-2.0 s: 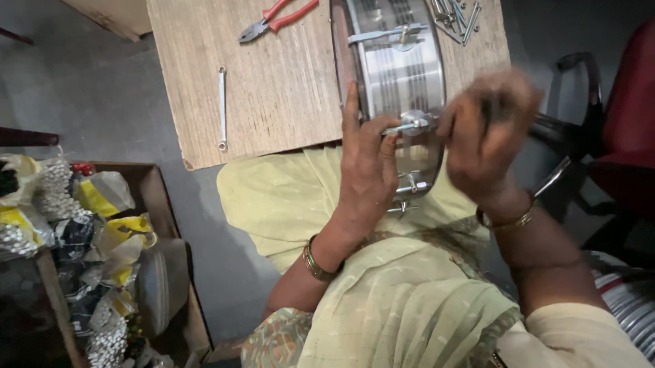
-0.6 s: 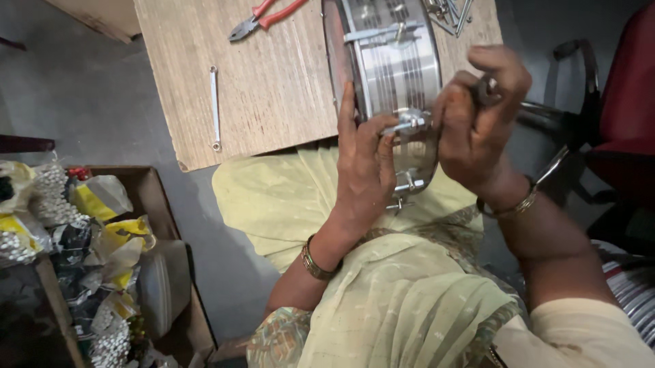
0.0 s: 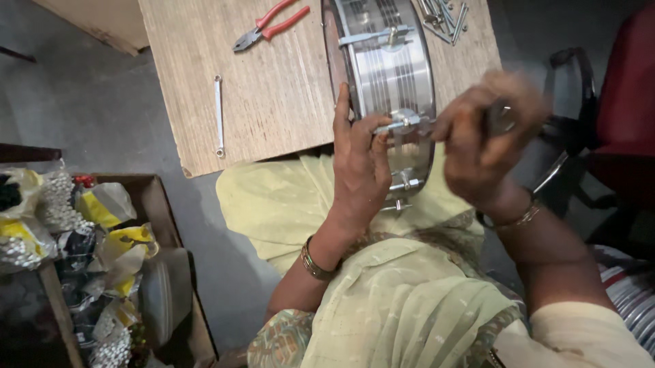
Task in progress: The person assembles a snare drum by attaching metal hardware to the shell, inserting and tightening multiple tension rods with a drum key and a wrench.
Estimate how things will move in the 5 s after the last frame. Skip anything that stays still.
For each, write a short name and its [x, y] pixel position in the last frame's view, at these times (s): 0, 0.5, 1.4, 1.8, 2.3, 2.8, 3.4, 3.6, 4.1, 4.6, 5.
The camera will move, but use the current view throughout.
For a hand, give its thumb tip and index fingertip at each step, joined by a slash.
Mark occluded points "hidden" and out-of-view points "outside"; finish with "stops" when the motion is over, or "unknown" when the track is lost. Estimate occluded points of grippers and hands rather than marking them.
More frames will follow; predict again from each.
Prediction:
steel snare drum: [387, 92] [382, 93] [389, 112] [380, 104] [385, 106] [387, 116] [357, 138] [352, 141] [344, 143] [334, 116] [346, 95]
silver open-ended wrench: [466, 123] [428, 68] [481, 153] [462, 104] [428, 50] [435, 42] [428, 136] hidden hidden hidden hidden
left hand: [380, 129]/[384, 114] [380, 127]/[384, 110] [369, 115]/[364, 77] [360, 126]/[358, 92] [374, 129]/[370, 96] [373, 127]/[368, 96] [313, 106]/[276, 46] [308, 113]/[279, 55] [289, 77]/[269, 73] [310, 125]/[264, 84] [321, 121]/[314, 110]
right hand: [463, 102]/[482, 80] [416, 45]/[419, 9] [465, 143]/[483, 122] [465, 107]/[493, 75] [423, 24]/[427, 22] [440, 2]/outside [426, 117]/[416, 123] [406, 136]/[395, 138] [403, 134]/[393, 135] [385, 82]/[369, 80] [417, 67]/[423, 78]

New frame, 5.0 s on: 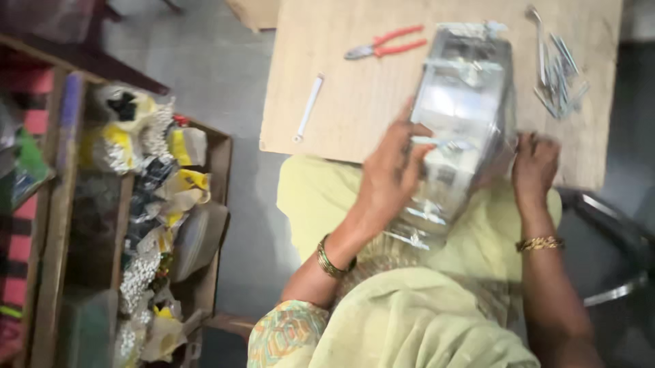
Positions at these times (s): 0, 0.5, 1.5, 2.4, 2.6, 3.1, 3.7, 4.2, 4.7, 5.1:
steel snare drum: [458, 133] [470, 128] [472, 141] [472, 133] [472, 133] [476, 140] [490, 157] [485, 157] [484, 158] [479, 161]
silver open-ended wrench: hidden [578, 156] [518, 106] [514, 99] [571, 151] [517, 107] [534, 143] [585, 166] [554, 125] [572, 108]
left hand: [426, 147]/[424, 135] [448, 139]/[451, 129] [454, 148]/[459, 140] [449, 144]/[456, 134] [449, 143]/[454, 133] [455, 152]/[460, 140] [490, 129]/[497, 86] [460, 153]/[470, 124] [458, 162]/[470, 129] [456, 161]/[464, 130]
right hand: [521, 133]/[523, 146] [604, 149]/[626, 132] [517, 69]/[518, 58] [517, 58]/[517, 64] [573, 130]/[593, 118] [515, 68]/[517, 61] [526, 130]/[527, 105] [594, 166]/[629, 146] [564, 103]/[577, 85] [581, 85]/[605, 57]

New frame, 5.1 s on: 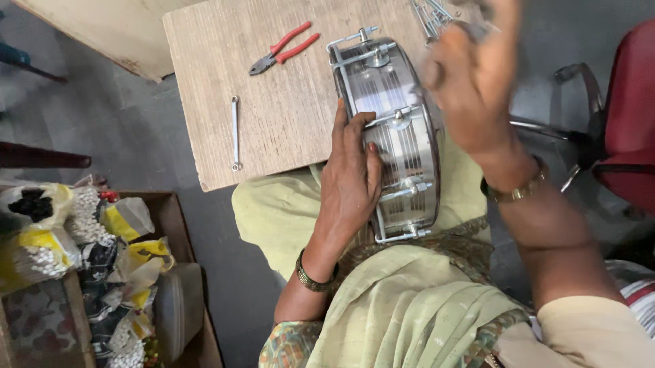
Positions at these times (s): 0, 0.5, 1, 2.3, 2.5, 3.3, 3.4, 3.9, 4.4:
steel snare drum: [392, 135] [395, 138] [391, 134] [389, 142] [389, 144] [357, 163] [355, 165] [355, 162] [327, 164]
silver open-ended wrench: [448, 59] [411, 61] [440, 107] [394, 62] [389, 73] [439, 163] [426, 170] [384, 191] [387, 170]
left hand: [372, 142]/[367, 110] [379, 146]/[372, 110] [377, 143]/[373, 109] [369, 143]/[362, 114] [355, 110]/[347, 92] [300, 117]/[301, 95] [289, 118]/[292, 97] [295, 101]/[295, 88] [264, 106]/[259, 102]
right hand: [446, 35]/[456, 2] [396, 27]/[404, 25] [436, 85]/[444, 58] [380, 32]/[371, 11] [368, 48]/[363, 21] [459, 135]/[444, 142] [436, 152]/[422, 163] [387, 183]/[377, 191] [389, 165]/[379, 177]

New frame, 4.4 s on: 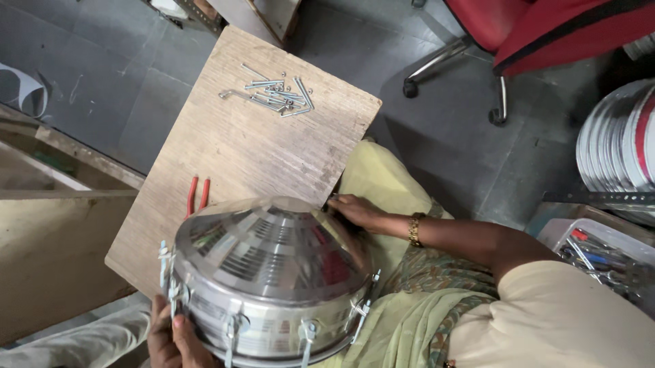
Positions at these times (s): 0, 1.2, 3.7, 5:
steel snare drum: [271, 283] [229, 302] hidden [215, 297]
silver open-ended wrench: [333, 202] [326, 198] [313, 247] [233, 322]
left hand: [177, 319]/[176, 309] [196, 339]/[215, 340] unknown
right hand: [329, 200]/[332, 212] [317, 194]/[319, 191] [307, 245]/[294, 246] [225, 315]/[218, 313]

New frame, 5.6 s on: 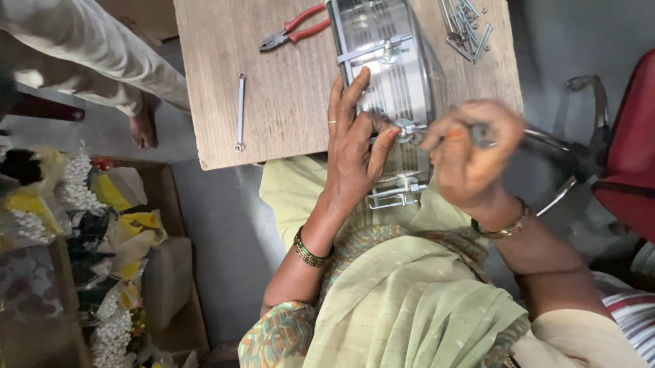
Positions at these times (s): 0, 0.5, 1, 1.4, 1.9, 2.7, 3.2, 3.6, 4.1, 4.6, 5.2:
steel snare drum: [392, 97] [358, 124] [378, 127] [389, 102] [401, 92] [394, 100] [398, 100] [378, 107] [381, 102] [377, 112] [390, 129]
silver open-ended wrench: [450, 134] [456, 135] [461, 137] [465, 138] [454, 168] [438, 84] [442, 154] [411, 94] [412, 87] [412, 76] [445, 121]
left hand: [397, 128]/[381, 131] [413, 148]/[383, 130] [428, 125]/[410, 99] [404, 153]/[392, 133] [417, 152]/[404, 132] [412, 140]/[397, 126] [413, 144]/[398, 130] [401, 143]/[386, 125] [400, 143]/[385, 126] [404, 144]/[388, 130] [392, 101]/[362, 64]
right hand: [457, 127]/[477, 108] [342, 135]/[349, 110] [299, 163]/[300, 136] [474, 132]/[502, 105] [448, 164]/[460, 159] [436, 62]/[440, 35] [428, 148]/[437, 137] [403, 80]/[403, 59] [400, 66]/[399, 53] [399, 55]/[398, 42] [429, 109]/[431, 95]

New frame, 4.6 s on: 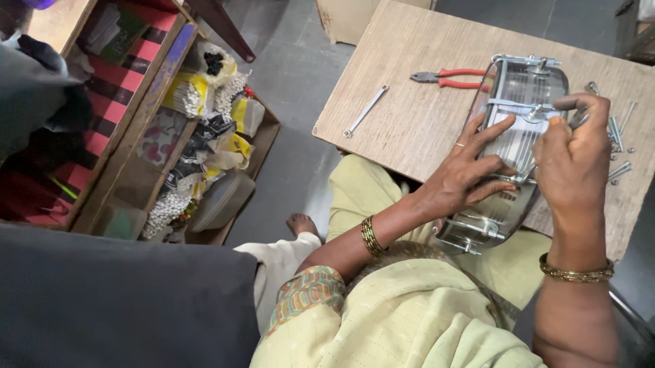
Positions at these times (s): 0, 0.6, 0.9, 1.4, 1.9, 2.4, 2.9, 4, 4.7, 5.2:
steel snare drum: [507, 153] [511, 171] [509, 174] [494, 182] [505, 177] [524, 147] [547, 152] [554, 153] [547, 148] [547, 156]
silver open-ended wrench: [556, 143] [566, 191] [560, 210] [539, 264] [559, 252] [588, 236] [633, 210] [578, 223] [628, 215] [608, 164]
left hand: [512, 192]/[506, 173] [529, 149]/[524, 108] [531, 154]/[511, 145] [514, 171]/[486, 155] [517, 179]/[492, 155] [525, 165]/[512, 146] [535, 173]/[528, 165] [538, 186]/[530, 173] [531, 174]/[521, 164] [537, 189]/[528, 177]
right hand: [555, 121]/[562, 110] [557, 174]/[566, 164] [551, 195]/[563, 182] [556, 236]/[546, 239] [485, 250]/[479, 250] [512, 207]/[505, 202] outside [579, 218]/[599, 215] [631, 201]/outside [618, 144]/[626, 134]

